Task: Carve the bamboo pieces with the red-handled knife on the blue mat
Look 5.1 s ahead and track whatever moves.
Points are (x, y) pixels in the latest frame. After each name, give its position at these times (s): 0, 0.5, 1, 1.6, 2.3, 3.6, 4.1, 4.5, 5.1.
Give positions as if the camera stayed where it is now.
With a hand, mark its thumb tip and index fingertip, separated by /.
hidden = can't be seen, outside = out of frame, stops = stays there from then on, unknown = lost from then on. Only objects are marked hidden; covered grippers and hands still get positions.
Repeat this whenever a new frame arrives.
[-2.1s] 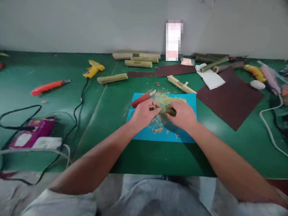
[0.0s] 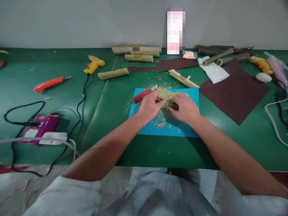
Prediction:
small metal scraper blade: (161, 100) (160, 106) (160, 97) (160, 97) (157, 96) (157, 98) (158, 100) (197, 55) (150, 84)
left hand: (163, 103)/(162, 104) (164, 104)/(162, 106) (163, 100)/(161, 101) (163, 99)/(162, 100) (161, 98)/(159, 92) (161, 100)/(160, 99) (162, 102)/(159, 100) (192, 55)/(192, 55) (151, 87)/(150, 85)

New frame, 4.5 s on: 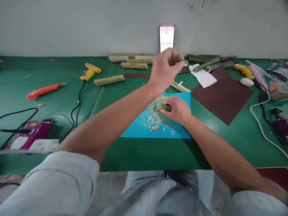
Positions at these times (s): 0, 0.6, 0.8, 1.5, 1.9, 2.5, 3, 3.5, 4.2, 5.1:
short green bamboo tube: (163, 107) (160, 112) (159, 113) (160, 112) (159, 112) (161, 111) stops
small metal scraper blade: (185, 62) (143, 89) (149, 107) (150, 107) (150, 109) (151, 110) (150, 109) (151, 107) stops
left hand: (181, 63)/(180, 62) (145, 91)/(144, 89) (151, 108)/(150, 107) (153, 109)/(153, 107) (154, 111)/(153, 110) (154, 111)/(152, 111) (154, 109)/(152, 109) stops
right hand: (163, 110)/(165, 108) (160, 114)/(162, 112) (158, 114)/(161, 114) (161, 115)/(161, 112) (160, 115)/(161, 113) (160, 114)/(161, 113) stops

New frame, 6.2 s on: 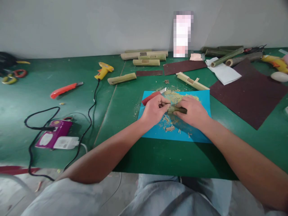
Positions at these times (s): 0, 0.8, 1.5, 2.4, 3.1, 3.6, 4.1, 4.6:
small metal scraper blade: (166, 104) (165, 108) (165, 102) (161, 106) (160, 106) (165, 112) (166, 114) (166, 115)
left hand: (169, 106)/(168, 106) (169, 108)/(168, 108) (167, 104)/(167, 98) (167, 106)/(169, 105) (166, 104)/(166, 108) (170, 107)/(169, 111) stops
right hand: (174, 111)/(176, 110) (174, 112)/(176, 111) (183, 114)/(184, 111) (177, 115)/(181, 117) (176, 116)/(180, 118) stops

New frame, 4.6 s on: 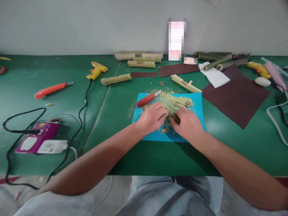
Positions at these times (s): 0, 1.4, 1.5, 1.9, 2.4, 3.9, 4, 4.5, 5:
small metal scraper blade: (162, 116) (157, 107) (159, 113) (158, 110) (159, 111) (157, 109) (163, 124) (157, 112) (155, 107)
left hand: (166, 110)/(166, 113) (164, 108)/(163, 112) (165, 109)/(163, 113) (165, 109)/(164, 112) (164, 109)/(166, 108) (166, 112)/(165, 117) (168, 115)/(166, 119) (163, 108)/(164, 111) (161, 105)/(162, 105)
right hand: (172, 117)/(176, 121) (172, 117)/(175, 116) (173, 117)/(175, 118) (173, 117)/(175, 118) (174, 121)/(176, 121) stops

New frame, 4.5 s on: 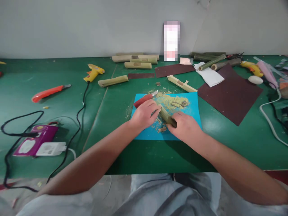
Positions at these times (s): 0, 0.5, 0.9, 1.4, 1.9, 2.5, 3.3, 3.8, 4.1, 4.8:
small metal scraper blade: (154, 112) (152, 107) (153, 107) (158, 114) (158, 115) (161, 122) (158, 118) (156, 117) (153, 111) (156, 116)
left hand: (160, 108)/(161, 110) (157, 105)/(159, 105) (161, 107)/(162, 108) (167, 113)/(165, 117) (166, 114)/(165, 118) (166, 116)/(164, 120) (162, 110)/(161, 113) (163, 112)/(162, 116) stops

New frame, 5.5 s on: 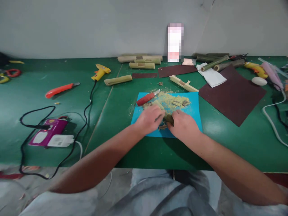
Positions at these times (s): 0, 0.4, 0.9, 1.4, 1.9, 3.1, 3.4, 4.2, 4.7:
small metal scraper blade: (158, 118) (151, 105) (153, 109) (152, 107) (154, 109) (158, 119) (155, 111) (153, 109) (158, 118)

